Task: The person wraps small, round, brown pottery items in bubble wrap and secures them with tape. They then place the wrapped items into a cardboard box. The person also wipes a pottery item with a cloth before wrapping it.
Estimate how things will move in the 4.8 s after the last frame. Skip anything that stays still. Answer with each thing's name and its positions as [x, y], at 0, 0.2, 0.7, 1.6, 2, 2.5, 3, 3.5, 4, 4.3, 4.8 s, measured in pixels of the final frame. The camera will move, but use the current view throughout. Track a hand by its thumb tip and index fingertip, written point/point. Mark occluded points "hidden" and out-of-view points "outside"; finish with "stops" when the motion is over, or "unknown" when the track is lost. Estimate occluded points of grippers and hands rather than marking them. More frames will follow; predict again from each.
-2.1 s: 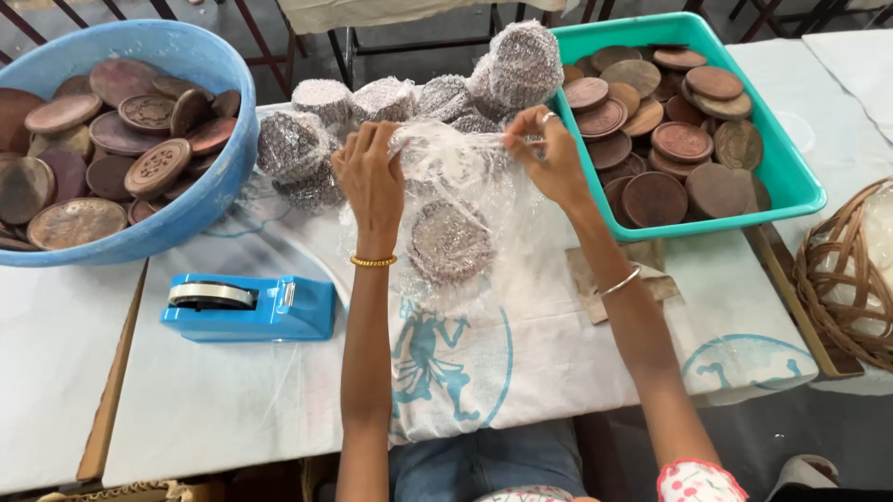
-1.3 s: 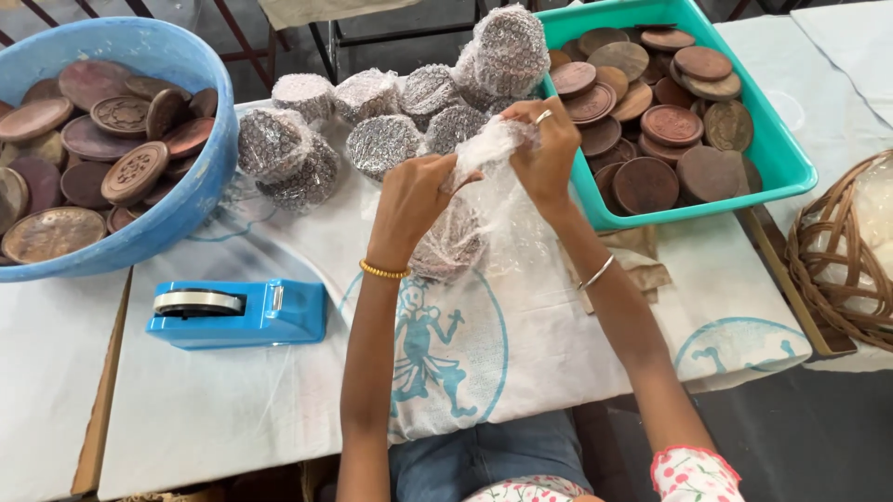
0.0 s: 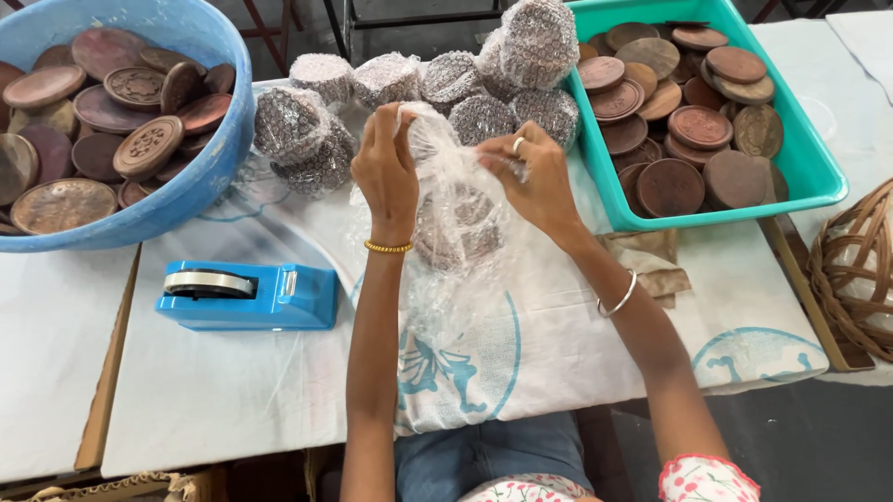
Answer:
clear bubble wrap sheet: [446, 216] [464, 201] [467, 165] [452, 183] [454, 187] [415, 163] [449, 189] [470, 206] [475, 193] [460, 175] [442, 168]
left hand: [399, 117]/[396, 107] [473, 149]/[451, 144] [454, 136]/[447, 129] [433, 147]/[438, 118] [447, 148]/[430, 117] [516, 170]/[464, 124] [458, 139]/[452, 119] [470, 147]/[460, 148] [480, 171]/[483, 167] [447, 142]/[445, 140] [518, 188]/[501, 187]
right hand: [480, 162]/[482, 148] [499, 135]/[501, 131] [537, 116]/[530, 117] [487, 166]/[489, 146] [500, 148]/[502, 148] [503, 131]/[516, 132] [486, 143]/[495, 138] [506, 118]/[517, 118] [525, 107]/[537, 101] [524, 103]/[531, 86] [538, 109]/[534, 102]

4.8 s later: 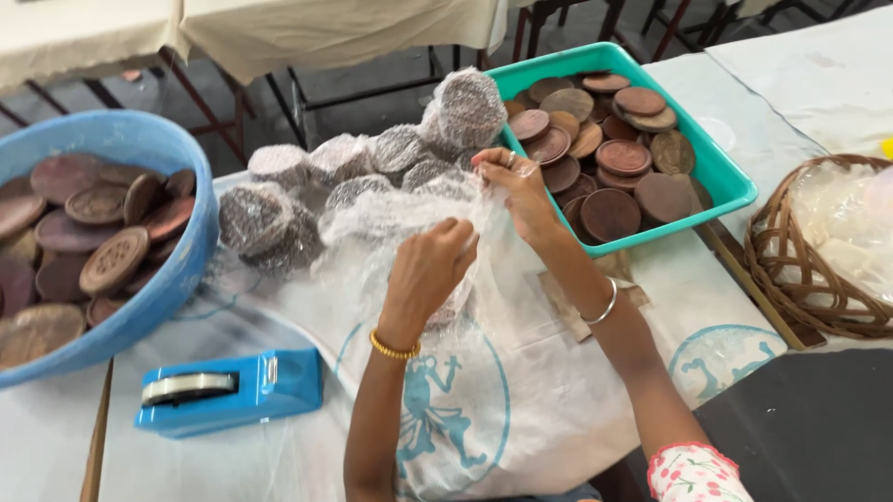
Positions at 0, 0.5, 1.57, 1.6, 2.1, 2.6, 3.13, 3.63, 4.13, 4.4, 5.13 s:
clear bubble wrap sheet: [405, 230] [388, 237] [242, 230] [242, 231] [241, 238] [245, 248] [247, 243] [245, 242] [231, 248] [227, 239] [241, 241]
left hand: [476, 239]/[460, 241] [430, 252]/[421, 257] [355, 211]/[326, 215] [354, 210]/[324, 214] [351, 209]/[322, 223] [353, 209]/[330, 216] [364, 202]/[347, 204] [365, 193]/[346, 198] [358, 191]/[338, 199] [346, 190]/[326, 203] [352, 193]/[333, 196]
right hand: [483, 167]/[479, 161] [687, 93]/[669, 114] [755, 129]/[763, 156] [752, 128]/[759, 156] [701, 113]/[690, 130] [713, 119]/[725, 147] [575, 119]/[562, 113] [549, 137]/[542, 172] [588, 130]/[570, 132] outside/[891, 157] unknown

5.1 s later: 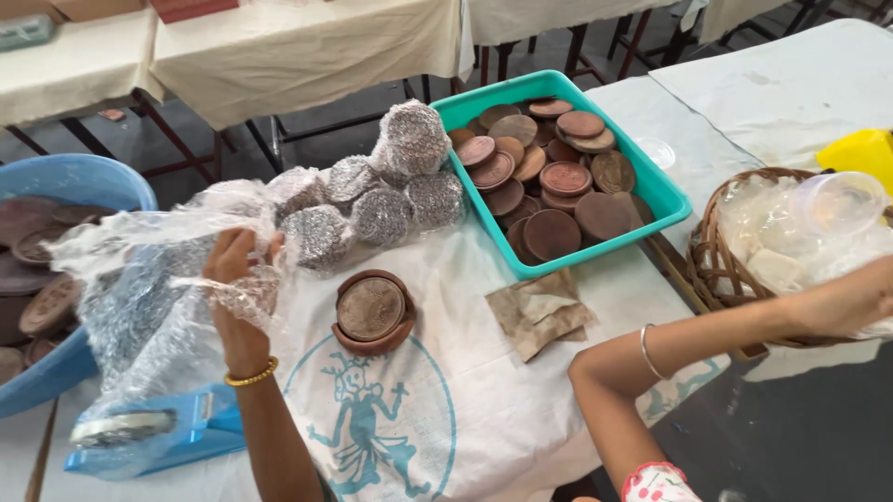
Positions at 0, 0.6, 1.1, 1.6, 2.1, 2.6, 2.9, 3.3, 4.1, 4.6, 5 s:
clear bubble wrap sheet: [160, 293] [260, 285] [291, 270] [317, 244] [348, 245] [371, 256] [260, 325] [280, 316] [355, 318] [392, 261] [373, 276]
left hand: [282, 236]/[263, 240] [362, 243]/[347, 222] [272, 217]/[240, 211] [298, 238]/[173, 187] [269, 247]/[244, 227] [276, 236]/[259, 220] [285, 234]/[262, 210] [320, 237]/[289, 201] [319, 236]/[317, 186] [377, 275]/[360, 235] [316, 232]/[302, 223]

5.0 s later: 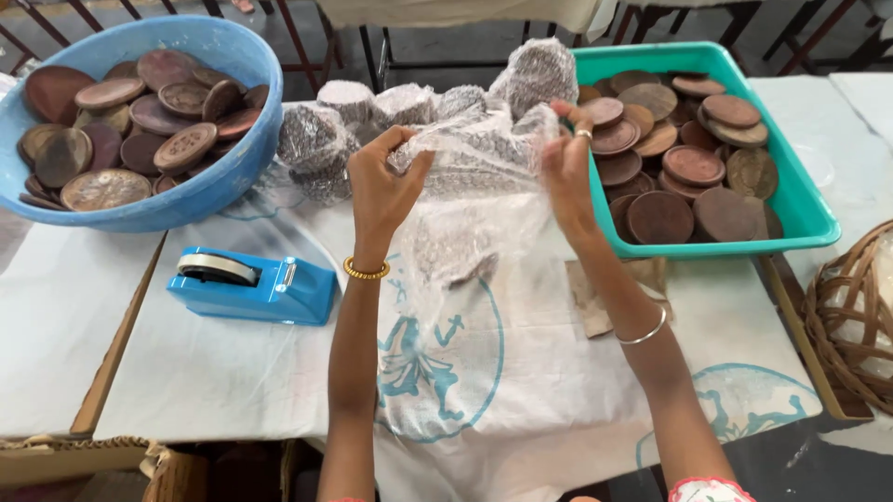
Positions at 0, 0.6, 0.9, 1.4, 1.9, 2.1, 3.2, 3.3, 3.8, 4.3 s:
clear bubble wrap sheet: [467, 209] [465, 189] [439, 229] [456, 248] [451, 246] [451, 238] [471, 253] [472, 253] [463, 249] [469, 245]
left hand: [427, 150]/[416, 138] [367, 139]/[351, 138] [378, 151]/[363, 147] [432, 191]/[423, 158] [448, 254]/[445, 182] [447, 249]/[453, 181] [456, 291]/[474, 199] [448, 293]/[472, 202] [447, 278]/[448, 171] [455, 283]/[452, 178]
right hand: [564, 134]/[555, 102] [573, 147]/[553, 155] [528, 206]/[514, 195] [521, 233]/[527, 203] [451, 236]/[448, 178] [485, 265]/[465, 195] [499, 291]/[494, 189] [501, 295]/[484, 187] [477, 283]/[469, 181] [484, 283]/[474, 180]

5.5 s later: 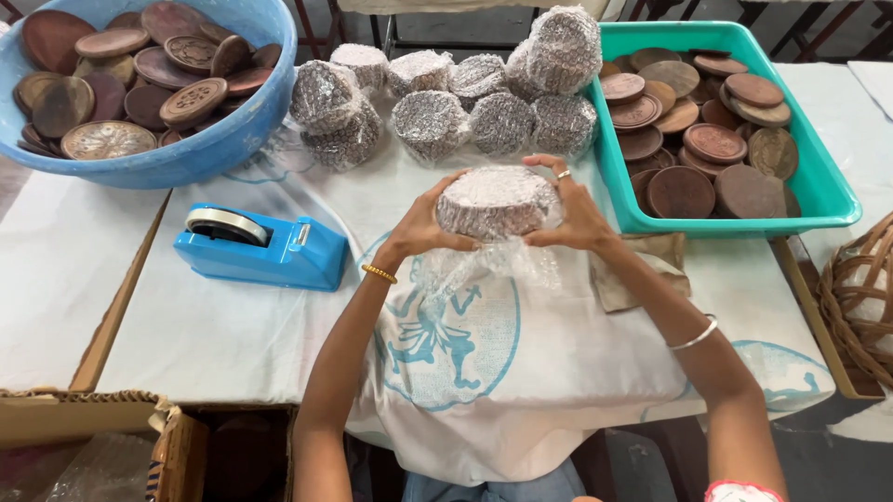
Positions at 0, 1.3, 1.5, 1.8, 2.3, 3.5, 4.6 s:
clear bubble wrap sheet: [495, 220] [496, 242] [490, 237] [489, 239] [490, 242] [503, 243] [495, 234]
left hand: [475, 252]/[471, 173] [471, 207]/[447, 201] [476, 218]/[444, 194] [442, 179]/[449, 180] [474, 195]/[483, 187] [495, 217]/[497, 204] [485, 210]/[486, 190]
right hand: [522, 244]/[532, 160] [530, 203]/[541, 196] [525, 196]/[532, 190] [508, 208]/[498, 197] [483, 233]/[480, 216] [501, 187]/[490, 180] [479, 168]/[482, 167]

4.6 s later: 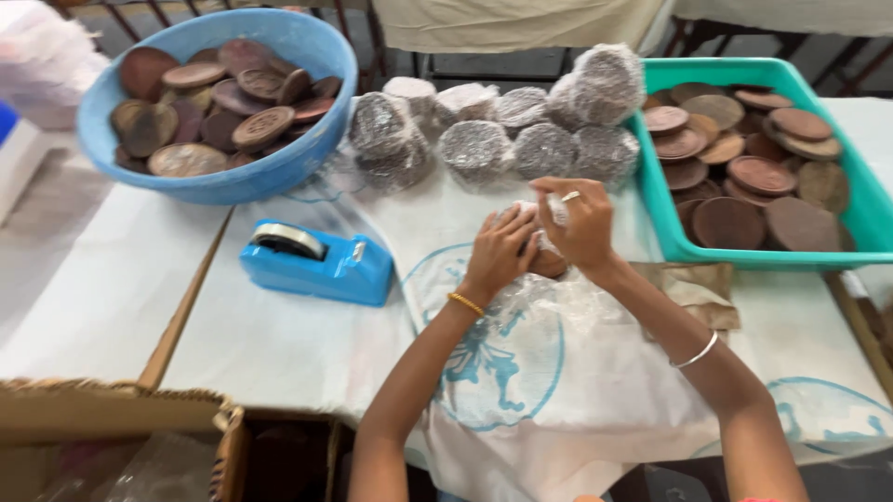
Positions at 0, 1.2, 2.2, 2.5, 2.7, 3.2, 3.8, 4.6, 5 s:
clear bubble wrap sheet: [544, 262] [565, 238] [562, 260] [565, 262] [565, 262] [563, 261] [562, 261] [544, 266] [535, 257]
strip of clear tape: hidden [385, 248] [544, 212] [550, 217] [550, 220] [562, 235] hidden hidden hidden
left hand: [536, 238]/[536, 219] [542, 229]/[547, 210] [542, 237]/[541, 218] [541, 238]/[538, 220] [540, 236]/[537, 219] [547, 245]/[544, 207] [550, 248]/[557, 220] [540, 244]/[547, 235] [477, 223]/[493, 209]
right hand: [535, 197]/[538, 196] [388, 248]/[405, 254] [542, 199]/[550, 208] [545, 210]/[555, 219] [546, 215]/[564, 228] [562, 239]/[606, 263] [618, 276]/[610, 234] [549, 251]/[557, 214] [541, 242]/[538, 206]

